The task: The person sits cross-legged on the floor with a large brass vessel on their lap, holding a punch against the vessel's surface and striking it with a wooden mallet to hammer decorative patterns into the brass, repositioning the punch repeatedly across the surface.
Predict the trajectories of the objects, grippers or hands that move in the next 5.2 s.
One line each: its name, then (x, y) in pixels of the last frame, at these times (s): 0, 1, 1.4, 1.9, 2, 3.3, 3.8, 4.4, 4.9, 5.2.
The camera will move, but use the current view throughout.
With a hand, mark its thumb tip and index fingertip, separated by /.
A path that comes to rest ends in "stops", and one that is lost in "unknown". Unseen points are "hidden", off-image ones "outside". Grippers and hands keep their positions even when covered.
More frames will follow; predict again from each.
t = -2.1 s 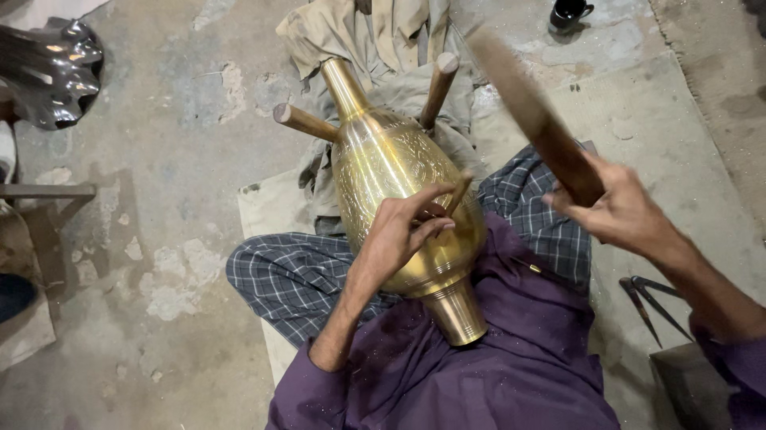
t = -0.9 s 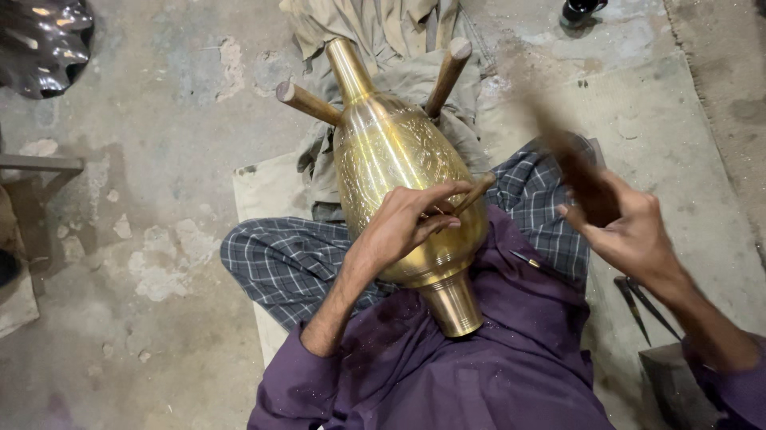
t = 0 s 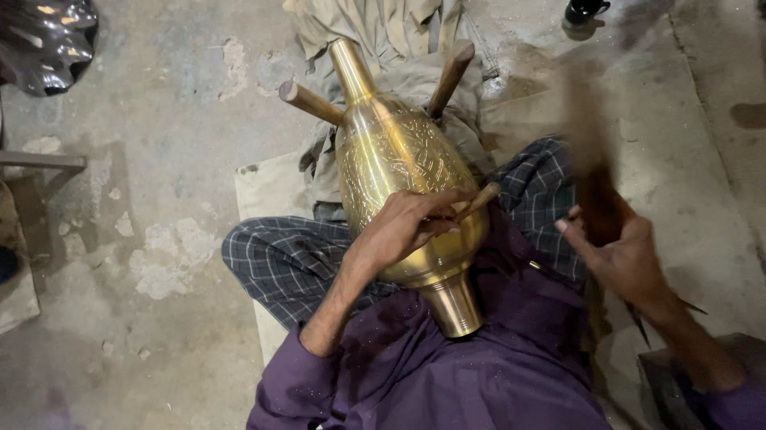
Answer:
long wooden mallet stick: (592, 167) (546, 201) (605, 170) (556, 213) (545, 206) (581, 215) (565, 217) (535, 227) (583, 208) (598, 215)
small metal punch: (474, 205) (476, 208) (480, 211) (479, 216) (478, 216) (472, 226) (469, 229) (463, 234) stops
left hand: (458, 227)/(470, 190) (457, 230)/(470, 192) (458, 234)/(478, 195) (455, 236)/(478, 200) (452, 235)/(479, 202) (446, 242)/(471, 211) (441, 244)/(465, 216) (432, 246)/(464, 220) (440, 247)/(462, 218) (436, 252)/(461, 223)
right hand: (567, 222)/(577, 210) (574, 243)/(579, 218) (560, 236)/(571, 225) (564, 246)/(571, 231) (571, 250)/(574, 225) (573, 253)/(581, 233) (572, 255)/(579, 235) (575, 264)/(571, 231) (566, 254)/(584, 225) (578, 246)/(597, 213)

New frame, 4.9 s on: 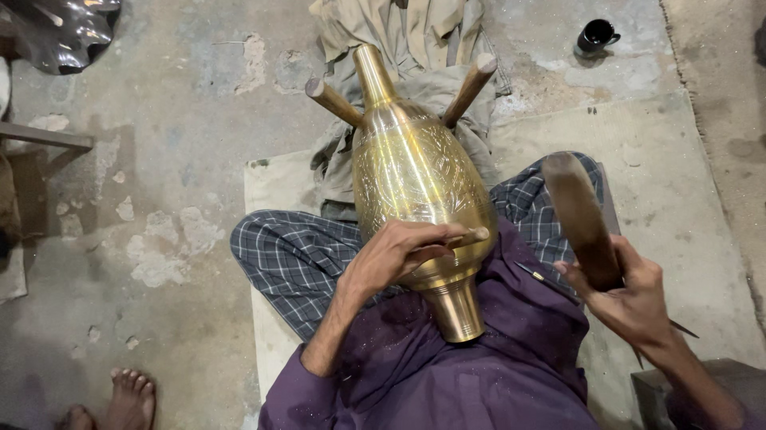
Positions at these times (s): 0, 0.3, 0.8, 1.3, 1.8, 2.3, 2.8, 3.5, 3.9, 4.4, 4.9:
long wooden mallet stick: (584, 227) (598, 234) (598, 232) (590, 239) (594, 228) (594, 236) (592, 234) (554, 233) (538, 249) (575, 202) (554, 171)
small metal punch: (466, 240) (467, 244) (468, 246) (466, 248) (464, 246) (462, 250) (452, 253) (442, 252) (404, 247) (360, 241) (377, 210)
left hand: (443, 254)/(468, 227) (439, 259)/(466, 232) (437, 260)/(463, 232) (436, 263)/(463, 236) (440, 261)/(457, 236) (438, 263)/(457, 242) (434, 264)/(445, 244) (433, 264)/(439, 244) (431, 267)/(434, 251) (379, 244)/(351, 228) (397, 219)/(373, 201)
right hand: (565, 270)/(584, 244) (578, 263)/(598, 232) (573, 263)/(590, 228) (569, 266)/(581, 230) (575, 256)/(586, 225) (576, 261)/(589, 224) (585, 260)/(595, 215) (608, 246)/(600, 215) (609, 261)/(589, 229) (595, 247)/(600, 190) (615, 204)/(587, 151)

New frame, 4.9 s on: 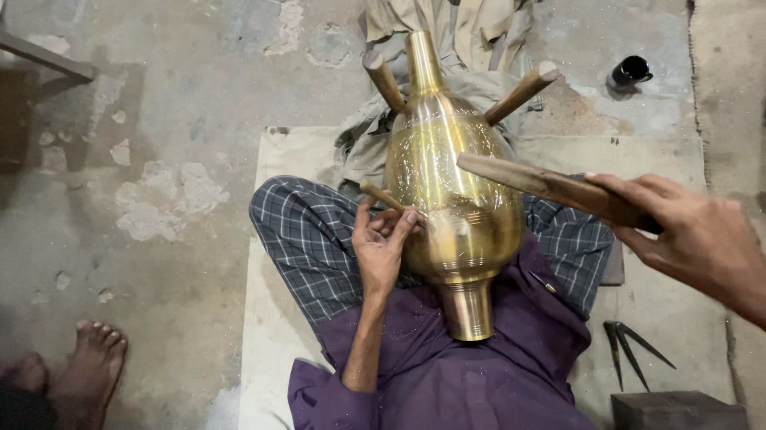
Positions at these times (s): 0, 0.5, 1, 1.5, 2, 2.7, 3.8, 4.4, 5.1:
long wooden mallet stick: (569, 193) (565, 173) (554, 169) (570, 155) (517, 115) (520, 113) (484, 109) (498, 122) (524, 125)
small metal punch: (390, 201) (403, 203) (420, 201) (423, 197) (427, 199) (426, 198) (423, 205) (426, 209) (420, 214)
left hand: (410, 214)/(386, 191) (420, 215)/(398, 190) (431, 214)/(414, 185) (433, 212)/(416, 179) (436, 215)/(420, 185) (437, 214)/(423, 180) (435, 219)/(415, 189) (437, 222)/(419, 195) (430, 225)/(406, 196)
right hand: (621, 234)/(604, 179) (599, 213)/(592, 160) (614, 197)/(582, 148) (601, 161)/(556, 139) (581, 138)/(534, 79) (588, 132)/(536, 79) (550, 130)/(491, 74) (551, 135)/(497, 91) (526, 122)/(459, 109)

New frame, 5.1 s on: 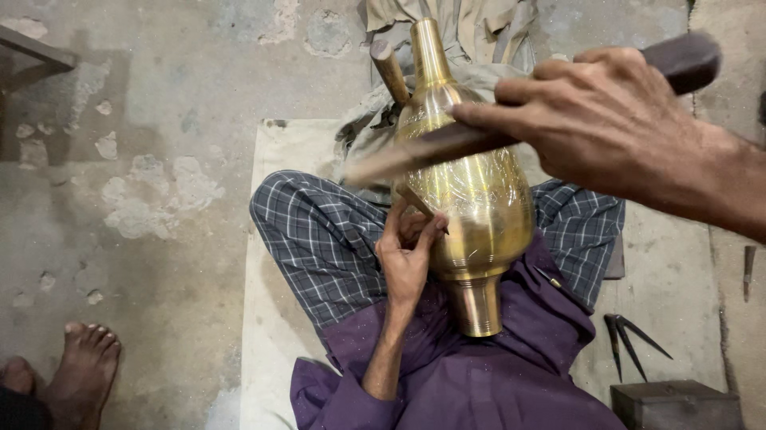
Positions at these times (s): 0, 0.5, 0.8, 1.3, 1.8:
long wooden mallet stick: (533, 119) (528, 124) (501, 134) (483, 137) (489, 147)
left hand: (433, 220)/(408, 190) (435, 226)/(412, 202) (434, 226)/(409, 205) (432, 227)/(409, 207) (434, 230)/(413, 212)
right hand: (535, 116)/(466, 103) (516, 130)/(449, 116) (511, 134)/(447, 120) (486, 137)/(425, 123) (483, 148)/(419, 136)

